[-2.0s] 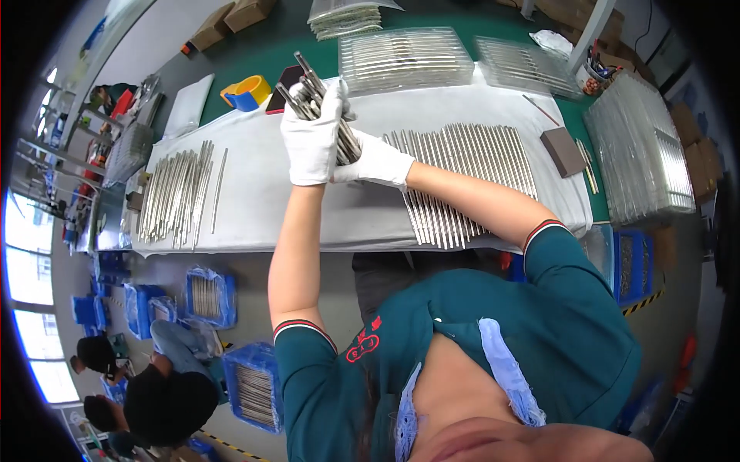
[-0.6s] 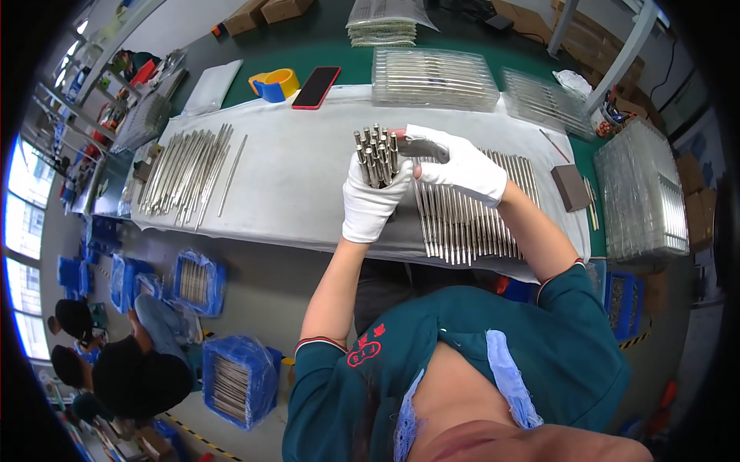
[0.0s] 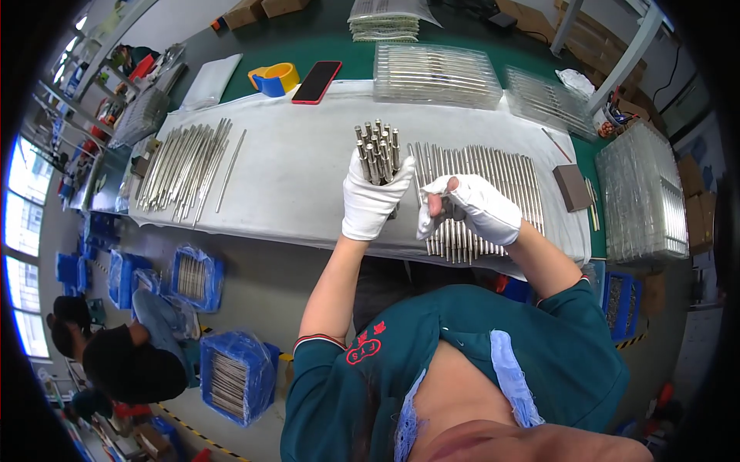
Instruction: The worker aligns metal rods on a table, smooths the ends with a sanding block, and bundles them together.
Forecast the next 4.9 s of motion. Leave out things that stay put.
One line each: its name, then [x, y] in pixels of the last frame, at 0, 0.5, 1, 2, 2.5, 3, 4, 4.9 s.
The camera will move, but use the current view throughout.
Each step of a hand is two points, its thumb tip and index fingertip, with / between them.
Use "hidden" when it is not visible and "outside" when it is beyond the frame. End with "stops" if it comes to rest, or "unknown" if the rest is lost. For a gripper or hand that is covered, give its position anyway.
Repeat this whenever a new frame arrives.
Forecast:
bundle of metal rods: [380, 162] [381, 185] [390, 150] [378, 160] [400, 189] [417, 199] [332, 156] [344, 155]
left hand: [412, 166]/[385, 149] [410, 179]/[392, 165] [360, 175]/[325, 140] [412, 153]/[376, 134] [418, 198]/[404, 187] [384, 189]/[371, 146] [312, 117]/[321, 123] [314, 125]/[322, 131]
right hand: [448, 177]/[429, 213] [413, 187]/[371, 226] [369, 118]/[361, 119] [379, 213]/[363, 184] [453, 161]/[419, 233] [424, 237]/[411, 231] [322, 162]/[340, 177] [456, 66]/[456, 58]

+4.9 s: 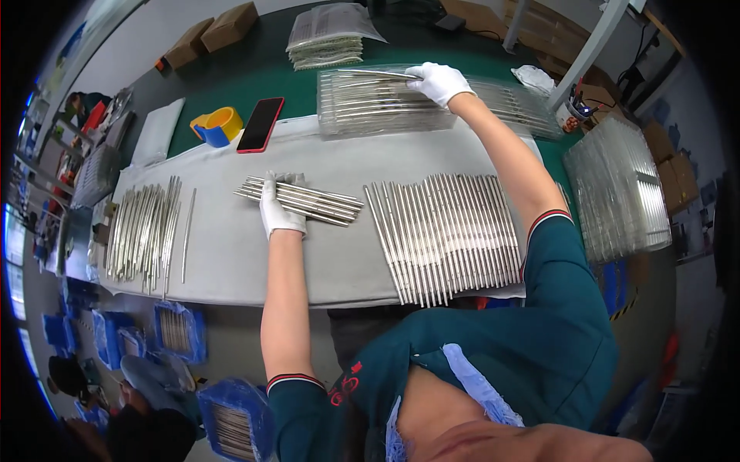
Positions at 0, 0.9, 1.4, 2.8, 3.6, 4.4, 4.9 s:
clear plastic tray: [624, 185] [624, 185] [624, 185] [624, 185] [633, 176] [629, 174] [657, 149]
left hand: [265, 173]/[275, 178] [267, 173]/[279, 177] [258, 170]/[269, 164] [287, 173]/[285, 163] [263, 170]/[274, 160] [262, 167]/[275, 156] [267, 167]/[278, 159]
right hand: [407, 84]/[407, 75] [372, 81]/[376, 71] [305, 182]/[320, 180] [374, 76]/[372, 64] [636, 221]/[644, 211] [647, 238]/[652, 235] [684, 199]/[685, 199]

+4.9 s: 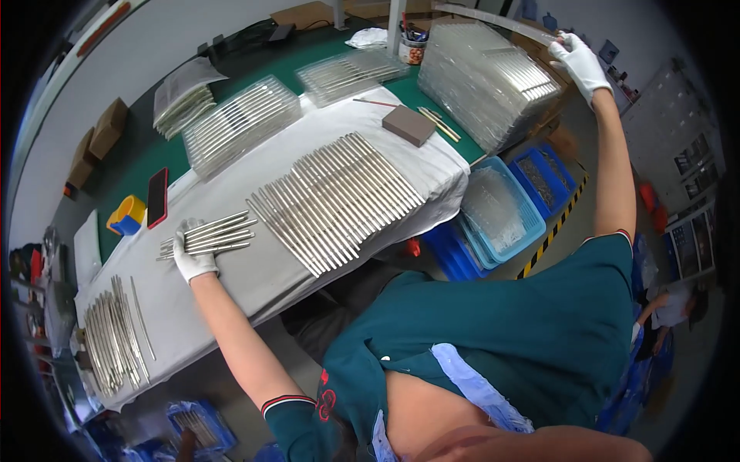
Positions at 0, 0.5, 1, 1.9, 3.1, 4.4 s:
bundle of metal rods: [209, 237] [213, 238] [219, 245] [213, 234] [222, 133] [233, 118]
clear plastic tray: [499, 23] [263, 81] [237, 121] stops
right hand: [545, 43]/[549, 44] [315, 17]/[317, 26] [233, 128]/[232, 112] [209, 222]/[215, 209] [244, 117]/[231, 113] [245, 107]/[241, 100]

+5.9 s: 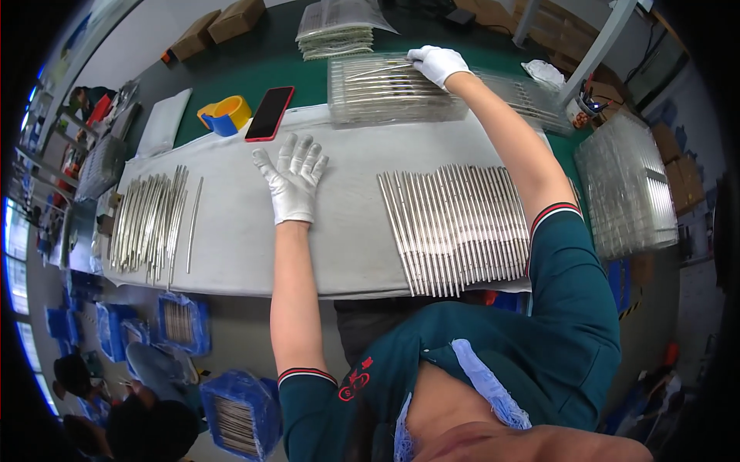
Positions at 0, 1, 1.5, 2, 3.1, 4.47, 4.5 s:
bundle of metal rods: [434, 231] [434, 231] [434, 231] [434, 231] [385, 236] [395, 192] [391, 177]
left hand: [253, 149]/[297, 136] [282, 144]/[313, 140] [282, 142]/[314, 138] [464, 252]/[454, 201] [368, 173]/[361, 166] [410, 191]/[404, 169] [402, 154]/[389, 139]
right hand: [414, 64]/[409, 57] [392, 66]/[396, 65] [402, 65]/[396, 55] [476, 253]/[470, 210] [372, 181]/[382, 169] [414, 204]/[370, 154] [411, 150]/[362, 129]

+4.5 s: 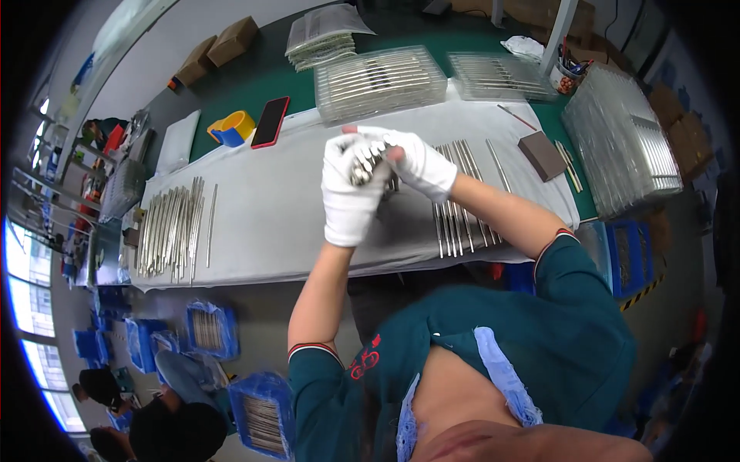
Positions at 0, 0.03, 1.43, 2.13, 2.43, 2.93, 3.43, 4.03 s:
bundle of metal rods: [372, 169] [369, 157] [369, 187] [403, 223] [365, 177] [377, 178] [366, 186] [448, 254]
left hand: [388, 167]/[380, 148] [377, 136]/[364, 125] [393, 202]/[385, 176] [416, 229]/[418, 207] [371, 181]/[325, 142] [406, 173]/[378, 154] [397, 187]/[382, 162] [435, 251]/[440, 233]
right hand: [386, 174]/[351, 142] [377, 128]/[343, 122] [426, 207]/[423, 213] [371, 179]/[369, 188] [348, 193]/[334, 165] [371, 230]/[351, 209] [435, 164]/[406, 151] [439, 245]/[428, 269]

